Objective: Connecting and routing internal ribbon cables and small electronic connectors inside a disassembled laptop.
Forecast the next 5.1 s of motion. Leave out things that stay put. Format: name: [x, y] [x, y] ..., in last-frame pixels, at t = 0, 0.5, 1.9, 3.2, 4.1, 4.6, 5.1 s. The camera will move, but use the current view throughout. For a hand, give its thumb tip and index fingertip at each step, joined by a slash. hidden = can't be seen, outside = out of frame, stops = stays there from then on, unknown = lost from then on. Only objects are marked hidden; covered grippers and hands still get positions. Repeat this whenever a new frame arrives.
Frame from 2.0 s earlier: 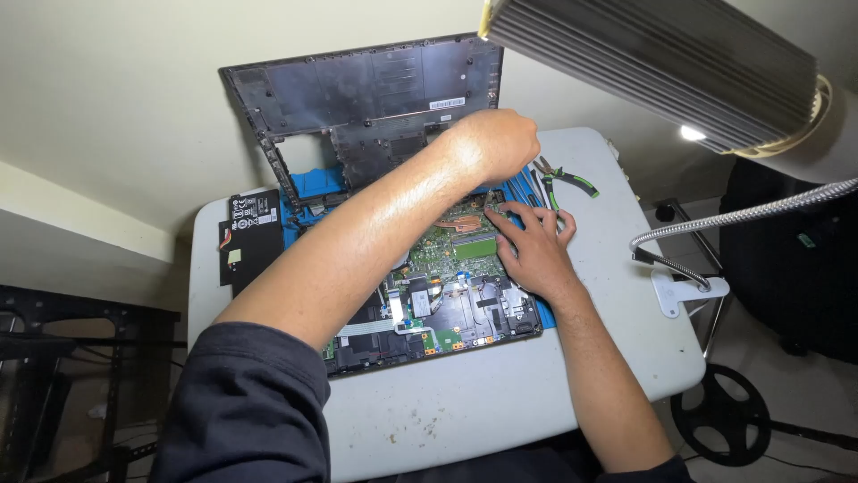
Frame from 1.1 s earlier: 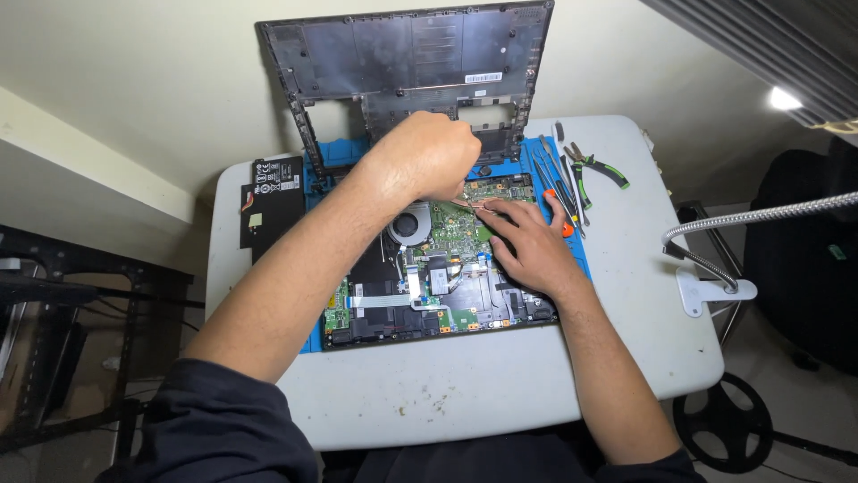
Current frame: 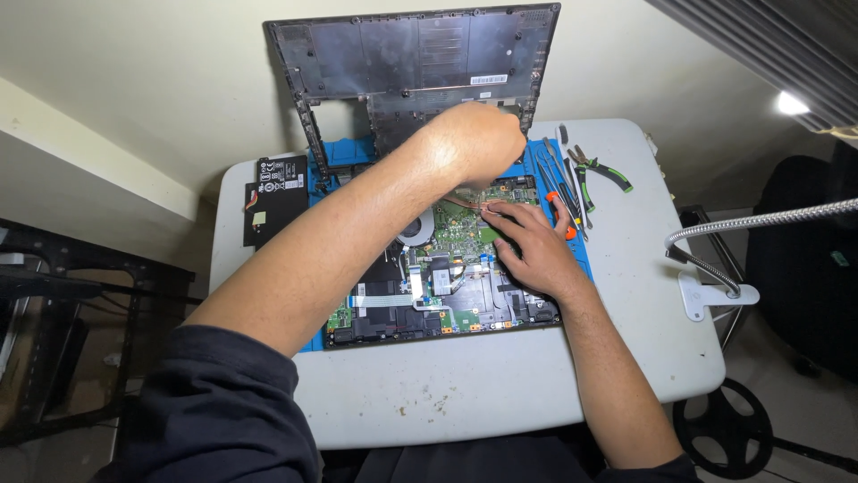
thin black screwdriver with tape on shaft: hidden hidden hidden hidden [328, 204] [302, 294] [394, 286]
left hand: [487, 163]/[483, 170] [489, 163]/[484, 168] [495, 168]/[490, 171] [515, 165]/[504, 175] [299, 242]/[308, 241] [295, 333]/[300, 322] [374, 337]/[388, 326]
right hand: [497, 242]/[483, 219] [497, 242]/[483, 220] [497, 242]/[484, 219] [496, 241]/[481, 220] [495, 240]/[477, 219] [491, 242]/[474, 222] [420, 293]/[422, 277]

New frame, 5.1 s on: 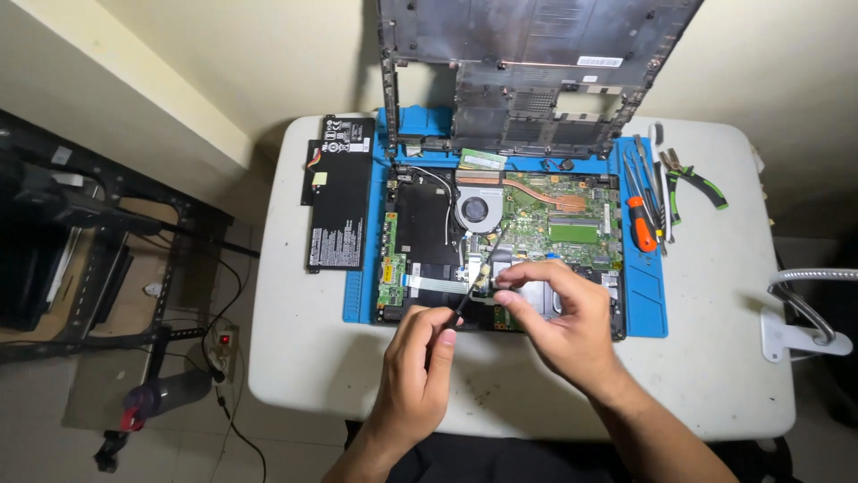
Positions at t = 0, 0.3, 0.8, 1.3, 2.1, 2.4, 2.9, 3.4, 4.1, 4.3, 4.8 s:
thin black screwdriver with tape on shaft: [471, 282] [498, 281] [497, 281] [482, 291] [450, 321] [457, 332] [461, 338] [456, 334] [440, 276] [419, 209] [444, 179]
left hand: [445, 333]/[458, 322] [465, 336]/[473, 319] [473, 332]/[472, 312] [467, 334]/[466, 316] [409, 347]/[419, 338] [410, 353]/[420, 344] [412, 358]/[422, 345] [400, 342]/[420, 330] [407, 305]/[401, 281] [384, 218]/[378, 212] [418, 161]/[422, 170]
right hand: [499, 294]/[504, 277] [505, 297]/[516, 272] [503, 290]/[504, 287] [503, 295]/[507, 300] [519, 310]/[524, 302] [520, 315]/[529, 295] [516, 319]/[526, 294] [511, 332]/[525, 302] [497, 327]/[521, 285] [499, 311]/[515, 260] [443, 268]/[465, 215]

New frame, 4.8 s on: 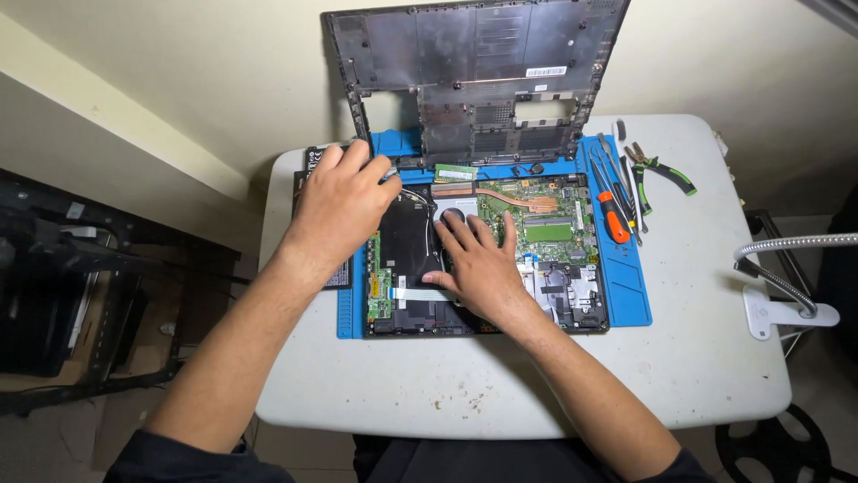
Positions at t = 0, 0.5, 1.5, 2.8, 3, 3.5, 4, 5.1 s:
thin black screwdriver with tape on shaft: [410, 193] [411, 195] [428, 200] [422, 191] stops
left hand: [383, 179]/[389, 188] [397, 178]/[396, 183] [426, 168]/[413, 182] [428, 172]/[399, 170] [412, 179]/[399, 174] [428, 173]/[425, 169] [434, 173]/[430, 167] [424, 177]/[412, 167]

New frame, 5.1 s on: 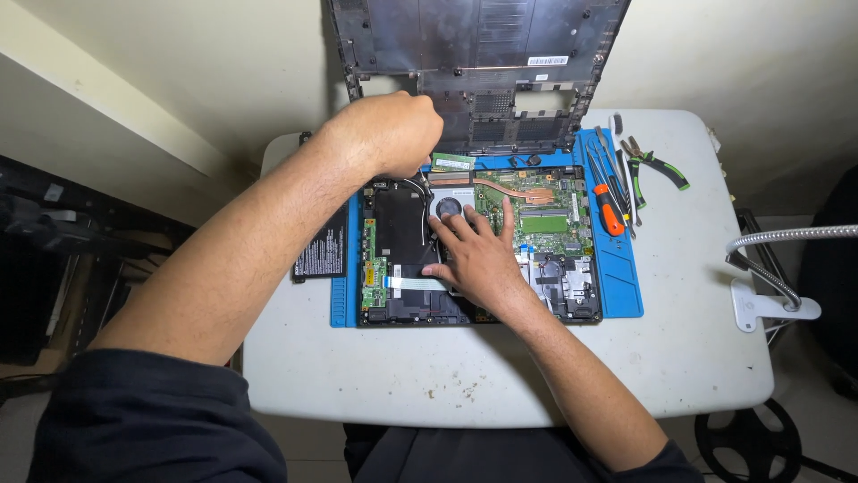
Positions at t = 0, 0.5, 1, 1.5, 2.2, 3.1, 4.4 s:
thin black screwdriver with tape on shaft: [424, 172] [427, 173] [424, 173] hidden hidden [405, 172] [470, 276]
left hand: [423, 163]/[410, 152] [420, 167]/[414, 159] [418, 162]/[405, 159] [417, 170]/[412, 160] [416, 162]/[408, 153] [402, 163]/[368, 182] [429, 308]/[411, 298]
right hand: [421, 271]/[434, 221] [420, 267]/[430, 218] [420, 272]/[431, 223] [426, 268]/[434, 222] [427, 271]/[434, 227] [453, 253]/[458, 221] [487, 277]/[499, 271]

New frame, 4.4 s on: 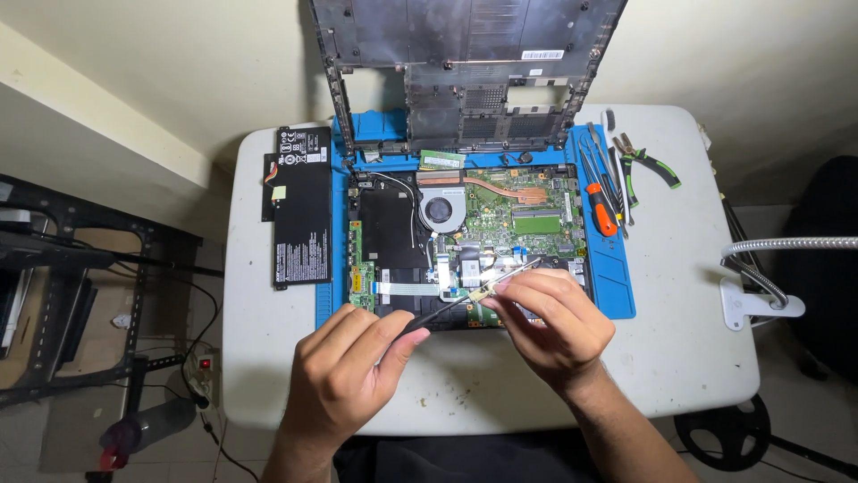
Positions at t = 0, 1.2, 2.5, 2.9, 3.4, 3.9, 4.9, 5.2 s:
thin black screwdriver with tape on shaft: [469, 297] [452, 305] [453, 309] [451, 301] [424, 226] [446, 224] [451, 212] [457, 216]
left hand: [426, 332]/[406, 321] [403, 337]/[394, 328] [407, 339]/[393, 327] [405, 326]/[393, 320] [372, 230]/[386, 230] [421, 208]/[424, 211] [448, 188]/[418, 199] [452, 210]/[452, 193]
right hand: [486, 295]/[500, 291] [537, 276]/[530, 277] [517, 279]/[512, 276] [511, 277]/[501, 270] [467, 284]/[482, 241] [457, 275]/[472, 231] [454, 281]/[470, 227] [458, 275]/[470, 233]

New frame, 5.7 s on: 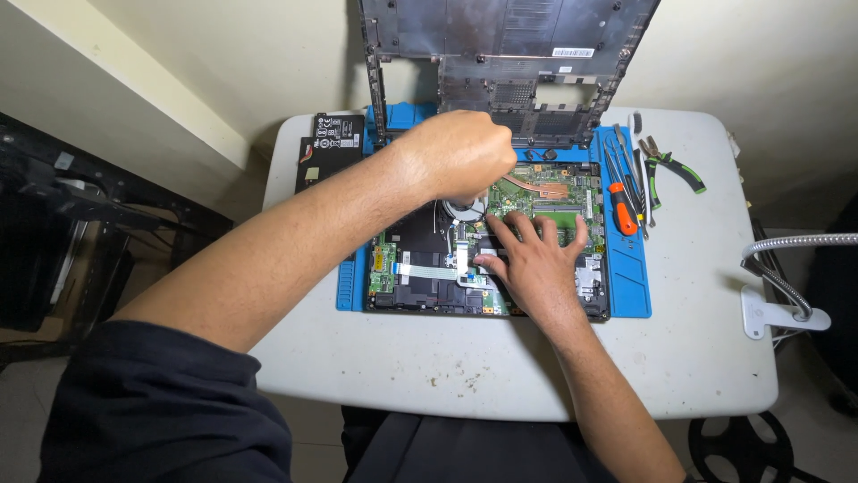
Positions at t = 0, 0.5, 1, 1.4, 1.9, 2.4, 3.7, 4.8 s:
thin black screwdriver with tape on shaft: [480, 201] hidden hidden hidden hidden hidden hidden [354, 267]
left hand: [481, 185]/[474, 175] [503, 185]/[484, 172] [494, 170]/[490, 164] [515, 189]/[492, 168] [495, 175]/[488, 170] [489, 171]/[484, 176] [488, 146]/[473, 164] [351, 310]/[350, 298]
right hand: [478, 255]/[491, 220] [479, 257]/[491, 221] [477, 258]/[491, 223] [477, 258]/[491, 223] [476, 258]/[490, 221] [475, 258]/[491, 221] [482, 266]/[495, 225] [642, 226]/[657, 241]

